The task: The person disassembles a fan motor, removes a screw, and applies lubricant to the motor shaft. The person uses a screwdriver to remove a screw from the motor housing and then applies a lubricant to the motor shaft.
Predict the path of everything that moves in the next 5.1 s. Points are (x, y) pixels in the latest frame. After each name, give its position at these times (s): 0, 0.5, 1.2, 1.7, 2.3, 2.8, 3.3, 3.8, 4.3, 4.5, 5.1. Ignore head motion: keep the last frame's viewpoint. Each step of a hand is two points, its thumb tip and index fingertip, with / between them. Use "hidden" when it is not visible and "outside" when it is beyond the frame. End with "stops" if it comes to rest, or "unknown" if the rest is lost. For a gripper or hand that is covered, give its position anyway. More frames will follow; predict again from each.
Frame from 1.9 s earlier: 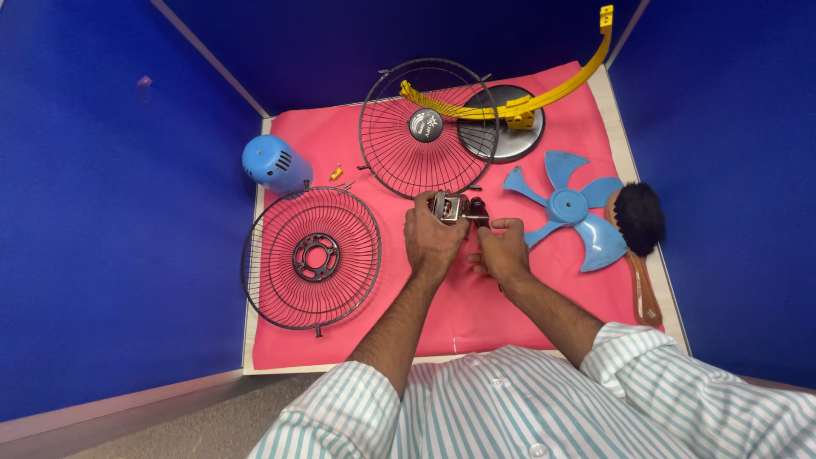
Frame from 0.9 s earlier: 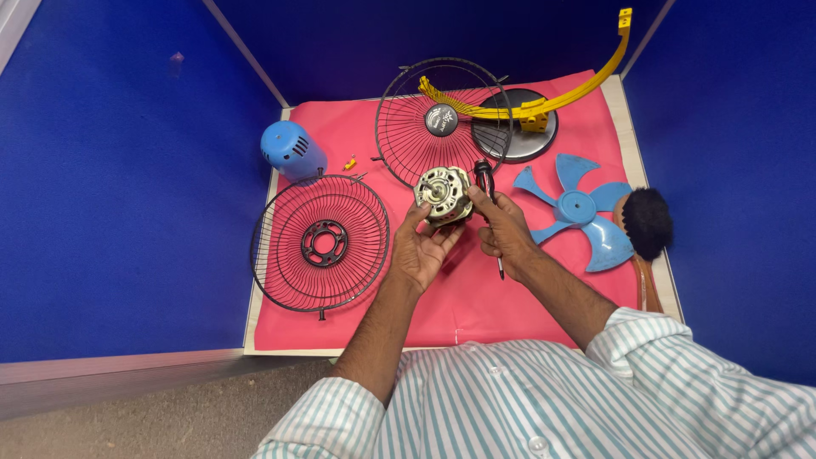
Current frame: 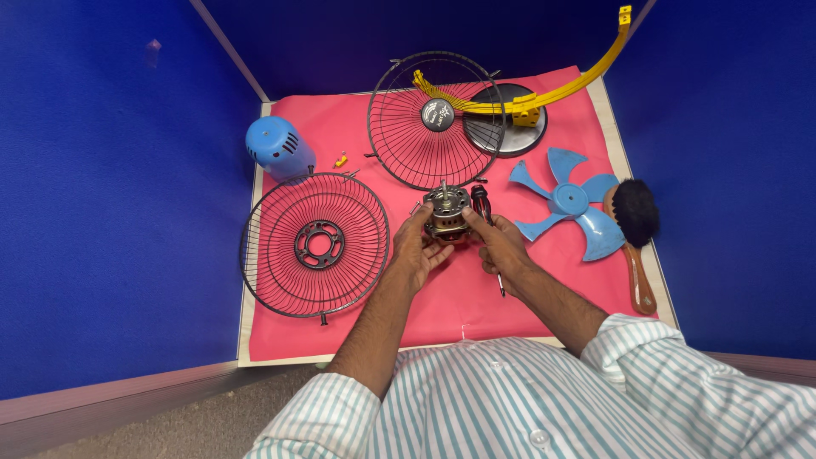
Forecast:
dark-handled screwdriver: (486, 219) (497, 213) (500, 215) (501, 216) (506, 218) (495, 228) (486, 230) (488, 225) (491, 221) (491, 219) (476, 217)
left hand: (427, 205)/(430, 211) (437, 206)/(442, 214) (454, 211)/(442, 209) (460, 218)/(440, 213) (452, 227)/(427, 220) stops
right hand: (470, 208)/(477, 228) (483, 197)/(490, 224) (476, 203)/(487, 217) (495, 208)/(490, 219) (496, 227)/(522, 186) (484, 241)/(502, 204) (476, 243)/(491, 206) (476, 239)/(491, 201) (478, 237)/(496, 198) (477, 234)/(497, 193) (467, 235)/(475, 193)

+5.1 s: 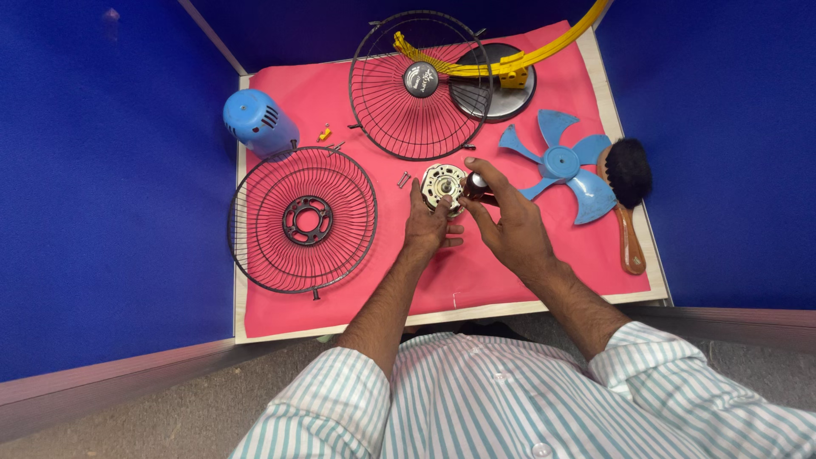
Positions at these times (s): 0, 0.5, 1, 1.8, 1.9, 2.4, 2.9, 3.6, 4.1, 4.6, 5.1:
left hand: (448, 200)/(413, 182) (450, 199)/(430, 174) (451, 197)/(432, 175) (453, 196)/(437, 171) (453, 197)/(438, 172) (450, 195)/(434, 171) (452, 193)/(437, 169) (454, 194)/(437, 173) stops
right hand: (464, 205)/(471, 160) (475, 204)/(477, 164) (475, 198)/(475, 159) (474, 198)/(470, 165) (475, 201)/(469, 163) (474, 194)/(487, 152) (478, 193)/(489, 162) (485, 200)/(497, 166) (475, 193)/(477, 164) (480, 188)/(495, 155) (476, 202)/(481, 179)

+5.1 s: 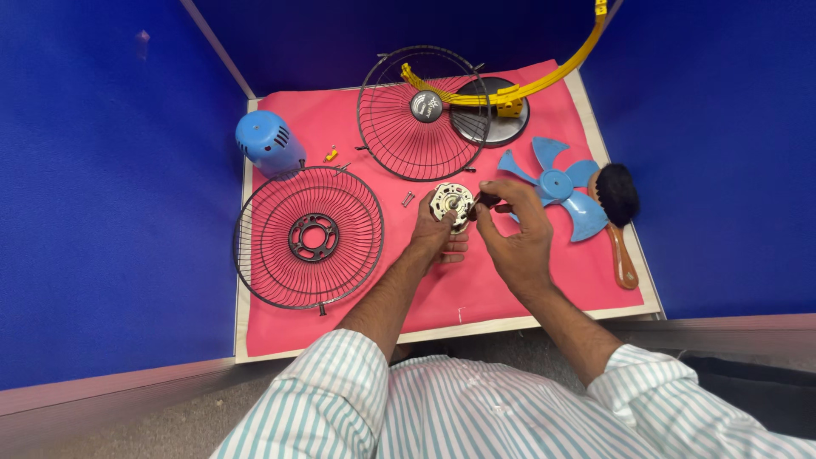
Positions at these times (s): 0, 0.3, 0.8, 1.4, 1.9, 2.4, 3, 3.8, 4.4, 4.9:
metal fan motor: (451, 207) (448, 206) (443, 206) (446, 206) (450, 203) (454, 196) (453, 197) (464, 188) (458, 186) (456, 190)
dark-handled screwdriver: (482, 204) (477, 213) (466, 205) (476, 194) (481, 189) (493, 169) (513, 172) (528, 185) (524, 177) (524, 180)
left hand: (453, 214)/(436, 195) (452, 214)/(434, 194) (450, 213)/(434, 196) (450, 213)/(432, 195) (452, 208)/(432, 190) (456, 197)/(442, 184) (449, 183)/(445, 196) (451, 163)/(454, 165) (456, 207)/(447, 199) (454, 207)/(446, 194)
right hand: (479, 209)/(484, 187) (465, 223)/(476, 201) (463, 218)/(468, 189) (470, 207)/(477, 182) (476, 199)/(482, 180) (486, 167)/(503, 135) (533, 157)/(554, 133) (554, 169)/(577, 167) (560, 154)/(567, 148) (561, 160)/(568, 148)

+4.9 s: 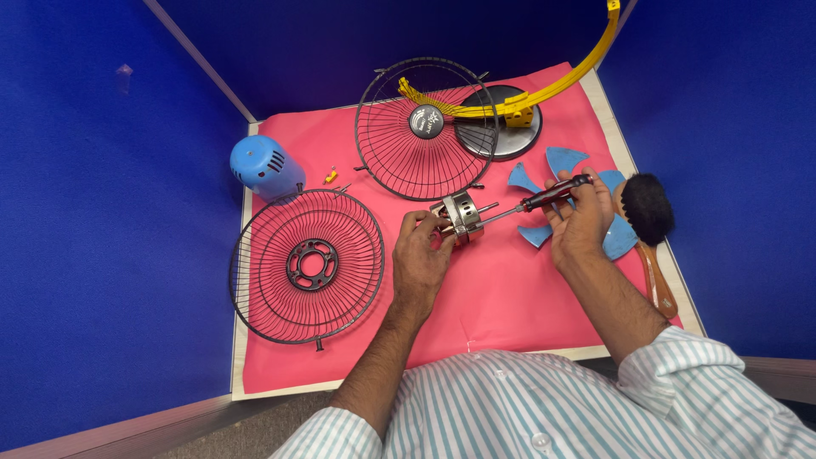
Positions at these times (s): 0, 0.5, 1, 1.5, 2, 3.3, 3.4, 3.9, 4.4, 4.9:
right hand: (577, 180)/(585, 164) (560, 174)/(584, 163) (569, 181)/(591, 166) (571, 186)/(599, 171) (563, 189)/(599, 172) (576, 176)/(594, 164) (570, 175)/(593, 164) (582, 188)/(589, 179) (575, 186)/(593, 170) (570, 183)/(594, 167)

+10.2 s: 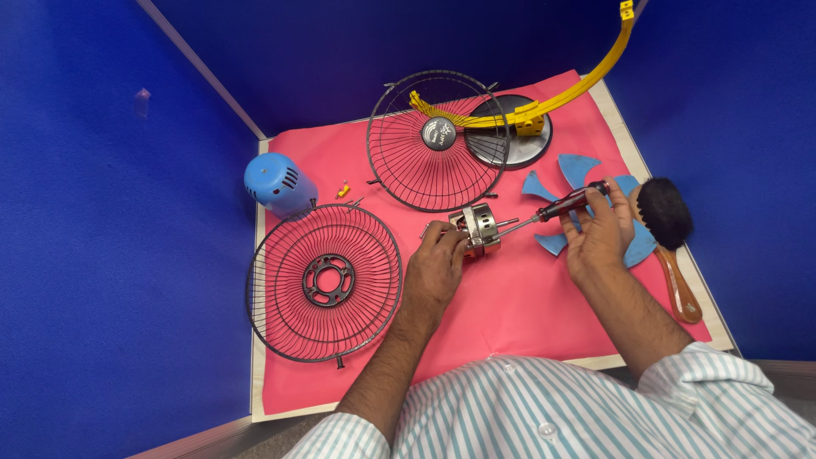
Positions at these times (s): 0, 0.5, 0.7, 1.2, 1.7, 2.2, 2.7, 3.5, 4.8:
right hand: (589, 192)/(607, 179) (591, 190)/(610, 178) (597, 200)/(610, 183) (592, 196)/(611, 179) (585, 192)/(608, 185) (594, 201)/(608, 185) (596, 205)/(595, 197) (594, 201)/(604, 191) (583, 201)/(599, 186)

